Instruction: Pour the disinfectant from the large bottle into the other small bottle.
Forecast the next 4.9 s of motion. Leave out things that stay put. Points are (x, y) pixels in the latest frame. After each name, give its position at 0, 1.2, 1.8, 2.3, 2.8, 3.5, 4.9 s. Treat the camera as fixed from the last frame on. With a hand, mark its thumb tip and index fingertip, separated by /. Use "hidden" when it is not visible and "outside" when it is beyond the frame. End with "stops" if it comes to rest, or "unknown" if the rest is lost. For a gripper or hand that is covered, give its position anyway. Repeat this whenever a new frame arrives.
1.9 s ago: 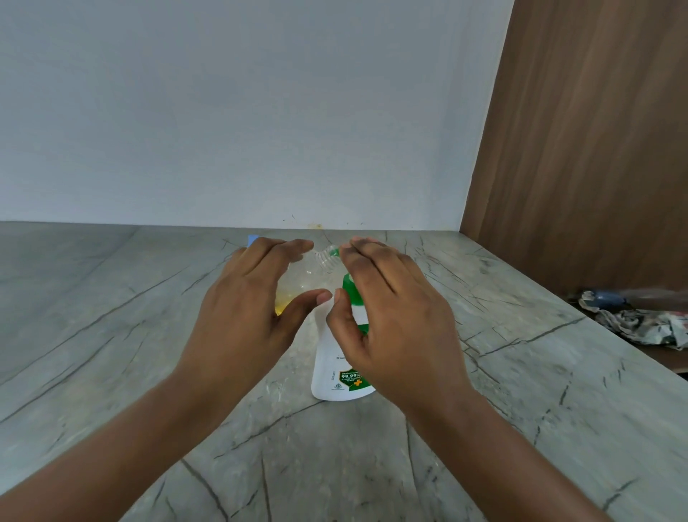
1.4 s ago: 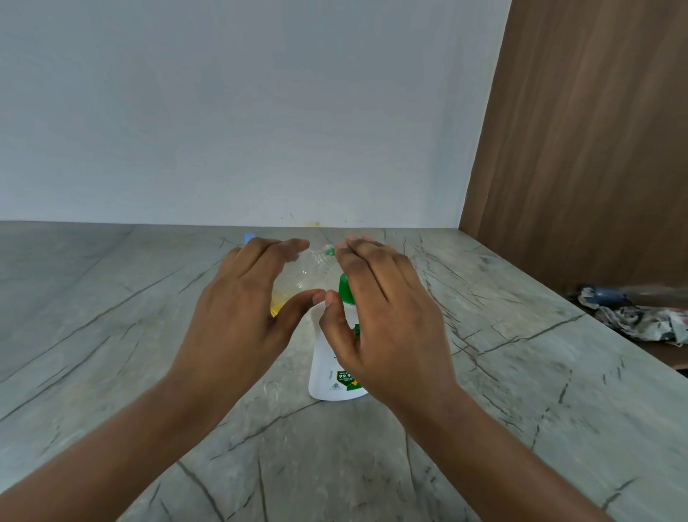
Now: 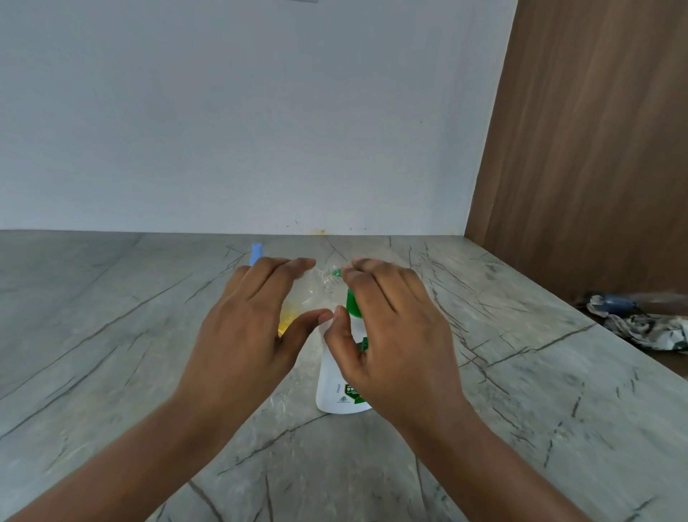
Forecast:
right hand: (342, 301)/(348, 270) (341, 296)/(352, 263) (339, 296)/(348, 265) (344, 289)/(354, 255) (344, 299)/(348, 274) (344, 293)/(352, 258) (338, 308)/(354, 256)

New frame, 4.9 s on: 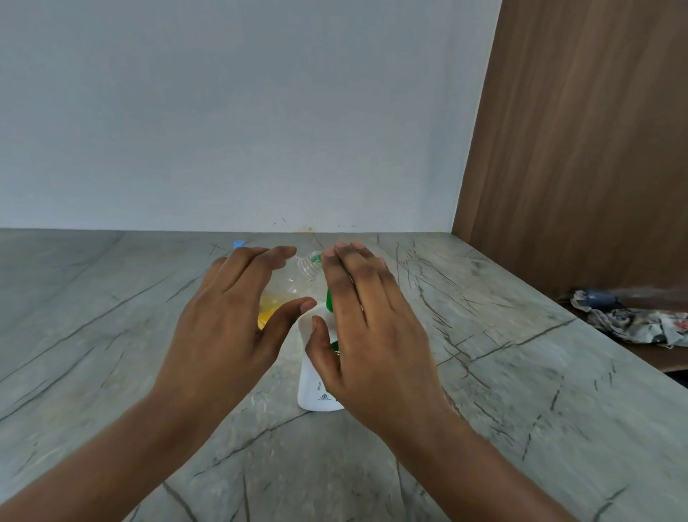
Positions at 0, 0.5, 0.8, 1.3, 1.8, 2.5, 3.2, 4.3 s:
left hand: (313, 296)/(294, 254) (313, 309)/(297, 268) (312, 304)/(296, 262) (316, 293)/(297, 249) (315, 306)/(298, 265) (316, 297)/(298, 252) (314, 306)/(298, 264) (309, 293)/(297, 253)
right hand: (321, 307)/(336, 254) (319, 327)/(333, 270) (317, 320)/(335, 265) (320, 309)/(341, 253) (330, 324)/(340, 268) (326, 315)/(342, 256) (318, 320)/(335, 268) (320, 287)/(331, 259)

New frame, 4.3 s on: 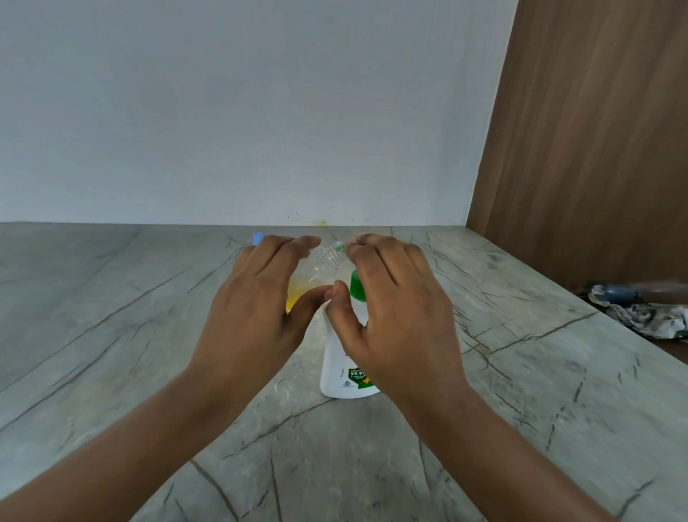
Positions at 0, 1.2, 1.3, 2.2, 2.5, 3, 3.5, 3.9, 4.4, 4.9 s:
right hand: (344, 274)/(354, 247) (343, 283)/(360, 243) (346, 286)/(363, 244) (348, 288)/(359, 250) (351, 288)/(362, 248) (349, 295)/(357, 258) (355, 288)/(360, 251) (353, 288)/(361, 244) (351, 299)/(357, 257) (361, 283)/(362, 247)

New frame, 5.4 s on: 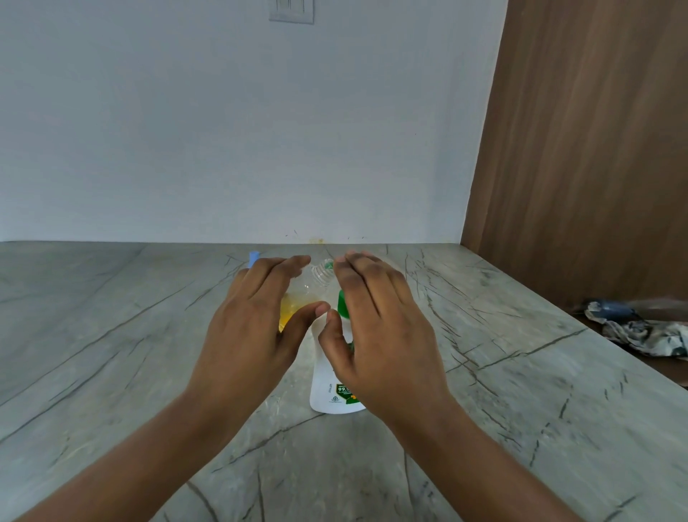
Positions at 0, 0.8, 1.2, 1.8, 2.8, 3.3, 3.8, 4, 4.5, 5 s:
left hand: (325, 299)/(309, 261) (323, 307)/(307, 272) (329, 302)/(310, 268) (327, 317)/(314, 278) (338, 307)/(315, 262) (329, 316)/(316, 276) (323, 309)/(310, 268) (323, 307)/(313, 266) (328, 319)/(312, 276) (320, 311)/(311, 273)
right hand: (336, 302)/(346, 263) (330, 311)/(338, 273) (338, 301)/(344, 265) (333, 314)/(341, 283) (329, 303)/(343, 265) (331, 310)/(341, 282) (325, 305)/(341, 272) (328, 304)/(346, 268) (331, 312)/(344, 280) (326, 308)/(340, 277)

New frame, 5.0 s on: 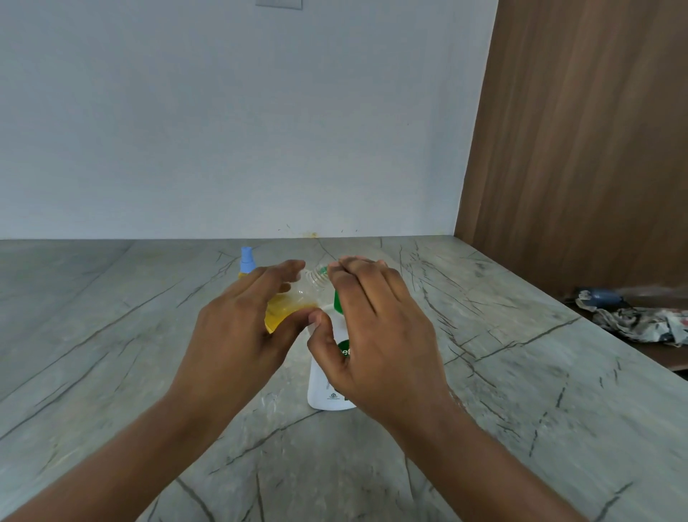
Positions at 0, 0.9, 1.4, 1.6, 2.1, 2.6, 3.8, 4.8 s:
right hand: (325, 302)/(338, 269) (333, 303)/(340, 273) (327, 292)/(339, 261) (327, 286)/(341, 256) (326, 300)/(341, 268) (325, 304)/(338, 270) (331, 314)/(340, 271) (332, 308)/(341, 266)

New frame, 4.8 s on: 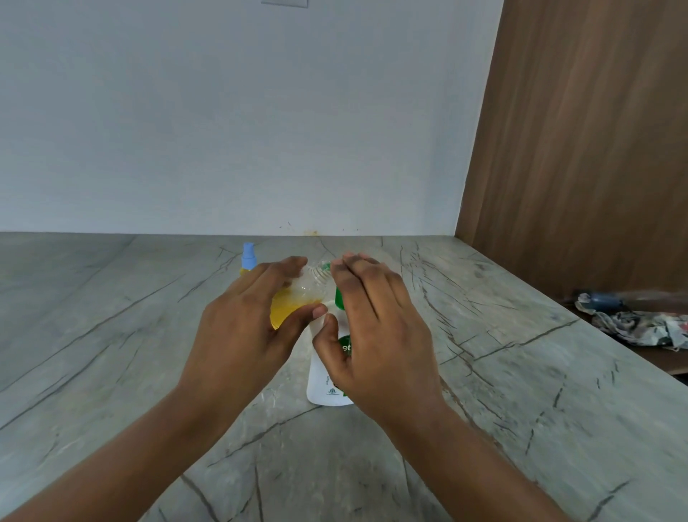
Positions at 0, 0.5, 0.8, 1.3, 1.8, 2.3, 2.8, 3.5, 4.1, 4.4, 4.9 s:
right hand: (332, 304)/(341, 264) (330, 305)/(340, 266) (332, 302)/(345, 256) (329, 304)/(344, 259) (325, 311)/(340, 265) (331, 299)/(346, 255) (334, 308)/(340, 267) (335, 291)/(343, 256) (334, 296)/(342, 266) (329, 295)/(339, 263) (328, 294)/(343, 253)

